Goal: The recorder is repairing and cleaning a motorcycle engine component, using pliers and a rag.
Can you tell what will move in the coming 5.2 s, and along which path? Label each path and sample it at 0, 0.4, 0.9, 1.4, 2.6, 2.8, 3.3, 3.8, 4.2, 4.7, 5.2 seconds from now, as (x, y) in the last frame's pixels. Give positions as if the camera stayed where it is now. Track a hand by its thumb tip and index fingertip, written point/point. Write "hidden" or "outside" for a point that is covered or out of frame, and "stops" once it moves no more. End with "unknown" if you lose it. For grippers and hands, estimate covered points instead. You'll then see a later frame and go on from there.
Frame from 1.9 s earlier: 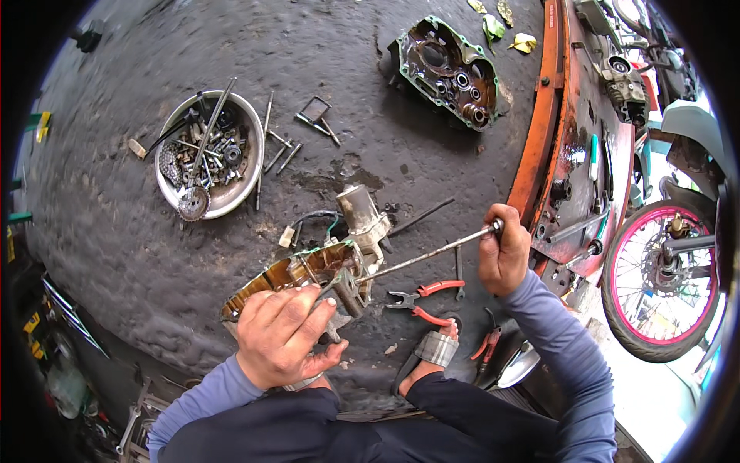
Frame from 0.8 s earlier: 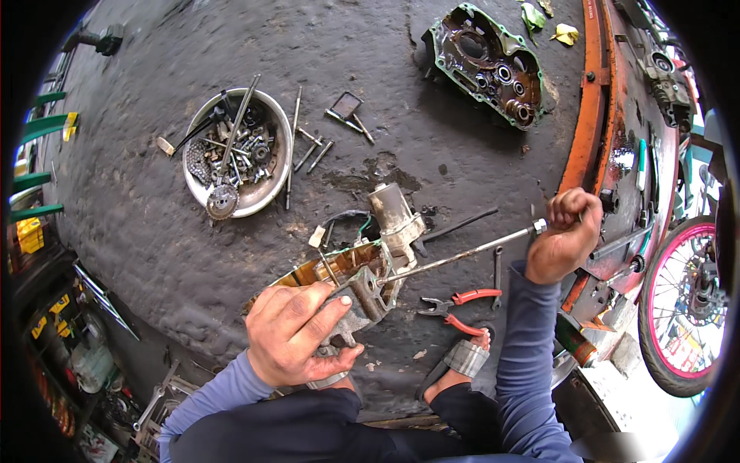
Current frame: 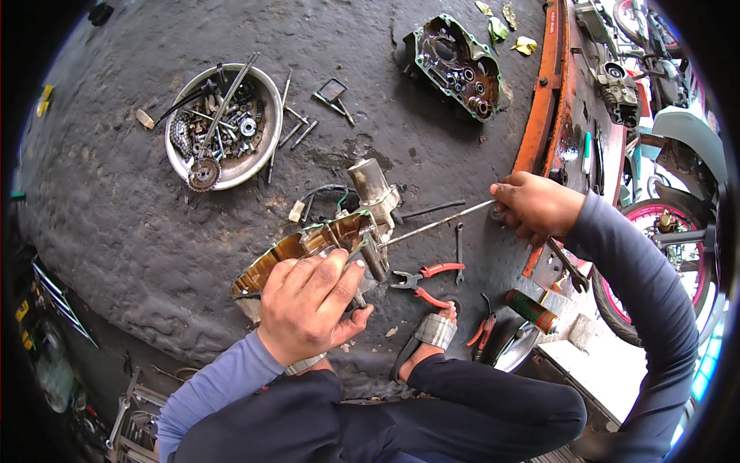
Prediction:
crankcase half with starter motor and long stud: (333, 245) (336, 240) (336, 238) (343, 238) (331, 242) (330, 240) (348, 244) (350, 246) (342, 254) (340, 252) (346, 250)
small silver wrench: (563, 259) (545, 273) hidden hidden hidden hidden (500, 179) (490, 246) (501, 272) hidden hidden
left hand: (367, 305)/(360, 266) (367, 310)/(356, 269) (358, 308)/(347, 273) (363, 312)/(351, 275) (364, 301)/(364, 266) (363, 302)/(363, 267) (359, 306)/(360, 269) (346, 312)/(348, 278) (347, 313)/(356, 286) (351, 314)/(358, 284) (359, 319)/(355, 286)
right hand: (492, 185)/(506, 213) (492, 184)/(500, 208) (487, 190)/(492, 208) (492, 189)/(489, 192) (512, 210)/(518, 212) (511, 200)/(512, 199) (455, 135)/(468, 125) (479, 246)/(481, 236) (496, 293)/(507, 274) (503, 223)/(487, 249) (502, 218)/(499, 233)

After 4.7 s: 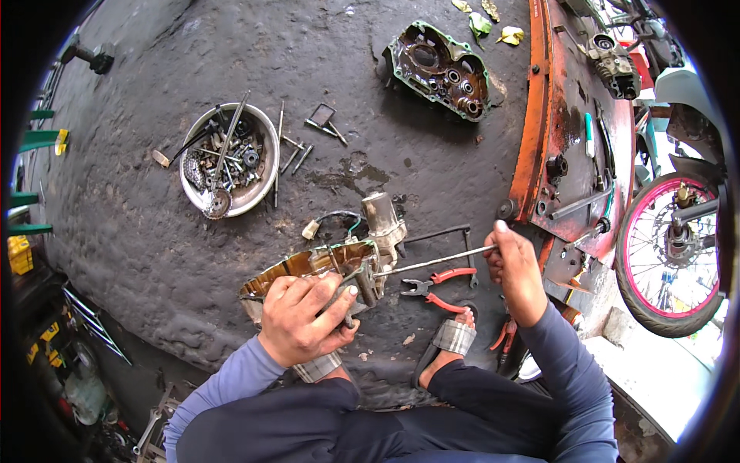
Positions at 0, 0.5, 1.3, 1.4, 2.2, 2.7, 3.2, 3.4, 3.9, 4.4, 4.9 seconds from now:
red-handled pliers: (436, 288) (436, 288) (436, 288) (436, 288) (443, 280) (433, 308) (390, 297) (393, 298) (398, 295) (386, 296) (417, 303)
right hand: (499, 221)/(487, 249) (496, 215)/(497, 231) (467, 255)/(481, 234) (442, 308)/(445, 276) (455, 295)/(452, 263) (449, 336)/(435, 327) (386, 341)/(401, 320) (389, 336)/(396, 302) (402, 305)/(399, 279) (385, 339)/(397, 323) (417, 350)/(414, 334)

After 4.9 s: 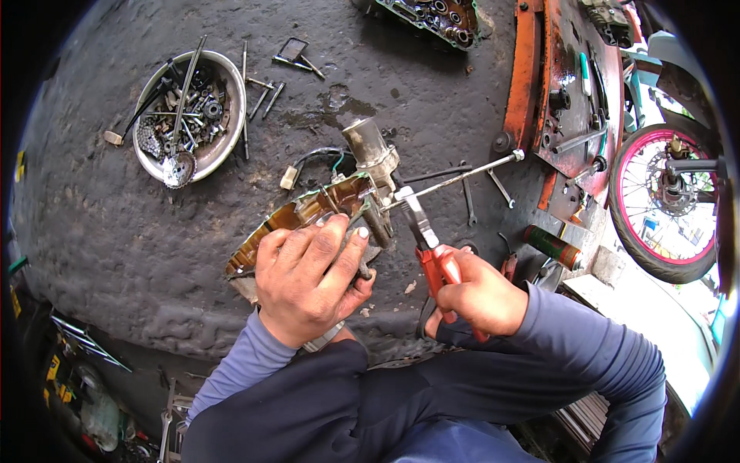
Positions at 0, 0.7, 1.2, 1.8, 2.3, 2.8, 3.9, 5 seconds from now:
crankcase half with starter motor and long stud: (330, 206) (333, 208) (333, 220) (329, 221) (332, 219) stops
red-handled pliers: (430, 248) (409, 254) (410, 254) (405, 248) (403, 222) (403, 248) (403, 237) (534, 278)
right hand: (435, 302)/(426, 284) (425, 314)/(418, 263) (412, 282)/(410, 256) (412, 283)/(410, 256) (403, 232)/(396, 206) (421, 323)/(420, 293) (405, 245)/(395, 216) (537, 295)/(545, 282)

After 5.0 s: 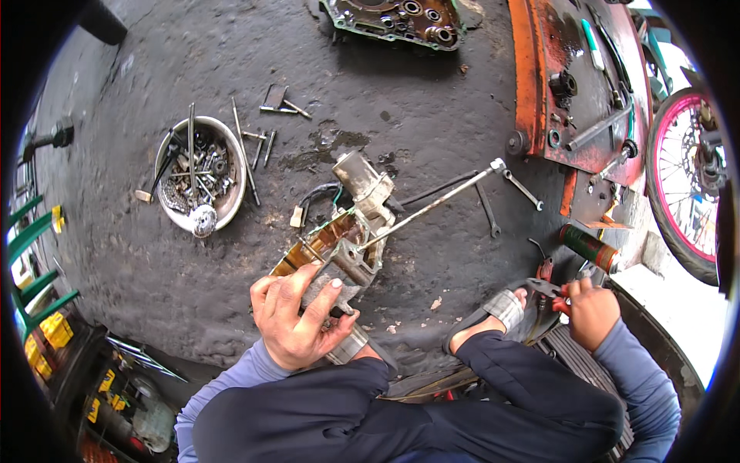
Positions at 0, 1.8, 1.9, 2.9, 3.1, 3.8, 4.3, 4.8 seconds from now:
crankcase half with starter motor and long stud: (340, 245) (332, 241) (334, 244) (311, 241) stops
red-handled pliers: (554, 295) hidden hidden (514, 284) (514, 284) (502, 293) (450, 281) (443, 248)
green and orange spray can: (589, 248) (480, 303) (478, 304) (584, 261) (589, 246) stops
left hand: (356, 315)/(335, 282) (348, 295)/(300, 268) (349, 296)/(300, 270) (439, 331)/(443, 312) (485, 298)/(496, 283) (484, 297)/(488, 276) (440, 285)/(421, 282) (411, 284)/(417, 259)
right hand: (563, 309)/(574, 293) (459, 330)/(466, 289) (458, 330)/(465, 288) (590, 279)/(618, 268) (600, 253)/(616, 252) (489, 301)/(498, 281) (459, 296)/(462, 258) (505, 326)/(509, 323)

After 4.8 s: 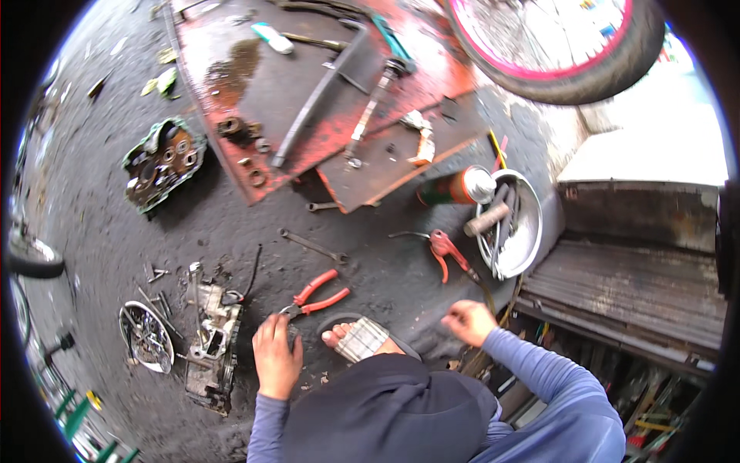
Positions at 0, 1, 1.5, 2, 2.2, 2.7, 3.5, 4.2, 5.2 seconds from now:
red-handled pliers: (312, 299) (312, 299) (312, 299) (312, 299) (312, 299) (312, 299) (312, 299) (319, 296) (279, 321)
gray rag: hidden outside outside outside outside hidden (431, 307) (386, 276) (287, 343)
left hand: (301, 343)/(289, 323) (411, 457)/(407, 455) outside outside outside unknown
right hand: (446, 318)/(452, 311) (257, 454)/(246, 441) (282, 320)/(271, 308) (292, 384)/(285, 364) outside unknown

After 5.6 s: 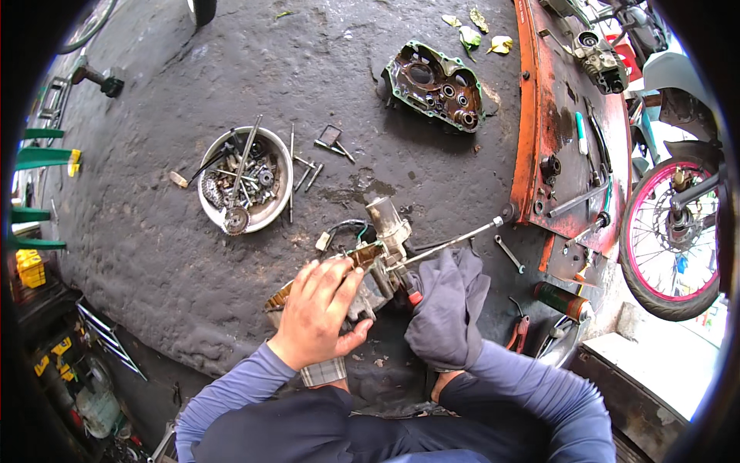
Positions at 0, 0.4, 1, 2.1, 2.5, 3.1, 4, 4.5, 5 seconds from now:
crankcase half with starter motor and long stud: (356, 262) (348, 269) (348, 274) (345, 272) (345, 271) (337, 273) (398, 244) stops
small silver wrench: (509, 253) (509, 253) (509, 253) (509, 253) (509, 253) (509, 253) (509, 253) (522, 238) (553, 200)
gray rag: (449, 307) (438, 310) (443, 337) (423, 356) (413, 355) (412, 342) (419, 300) (402, 333) (404, 302)
left hand: (367, 321)/(363, 271) (371, 320)/(367, 276) (372, 322)/(371, 284) (361, 323)/(367, 290) (365, 317)/(375, 291) (362, 318)/(372, 298) (412, 309)/(434, 269) (488, 249)/(484, 243) (593, 208)/(578, 199)
right hand: (460, 273)/(434, 257) (414, 296)/(413, 261) (409, 322)/(403, 297) (398, 348)/(396, 327) (409, 358)/(409, 336) (397, 344)/(391, 324) (390, 316)/(392, 287) (408, 369)/(423, 328) (389, 328)/(402, 314)

